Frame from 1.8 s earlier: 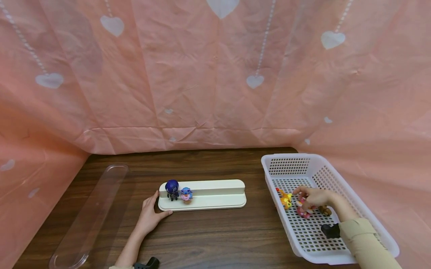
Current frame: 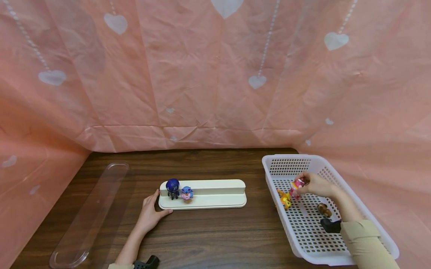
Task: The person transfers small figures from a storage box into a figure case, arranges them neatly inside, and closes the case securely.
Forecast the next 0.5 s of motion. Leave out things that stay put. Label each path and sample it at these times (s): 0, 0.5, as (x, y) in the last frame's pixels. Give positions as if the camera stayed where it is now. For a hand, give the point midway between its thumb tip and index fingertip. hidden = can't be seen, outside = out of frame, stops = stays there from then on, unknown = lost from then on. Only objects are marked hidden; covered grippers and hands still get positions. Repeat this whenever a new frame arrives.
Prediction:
pink bear figure with orange ring: (296, 188) (292, 176)
right hand: (298, 187) (292, 178)

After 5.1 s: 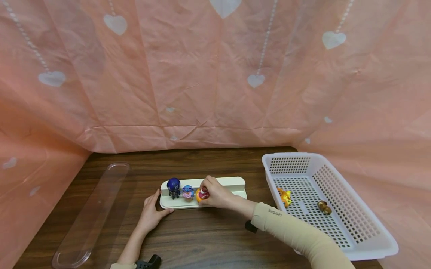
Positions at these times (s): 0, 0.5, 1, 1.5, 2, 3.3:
right hand: (204, 197) (205, 193) (204, 193) (203, 191) (207, 183) unknown

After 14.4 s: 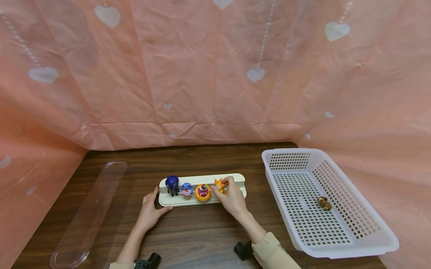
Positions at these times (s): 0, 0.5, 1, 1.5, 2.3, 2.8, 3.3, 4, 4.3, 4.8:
right hand: (221, 185) (219, 185) (219, 185) (219, 186) (219, 186) (220, 185) (225, 175) (237, 167) (244, 165) (265, 159)

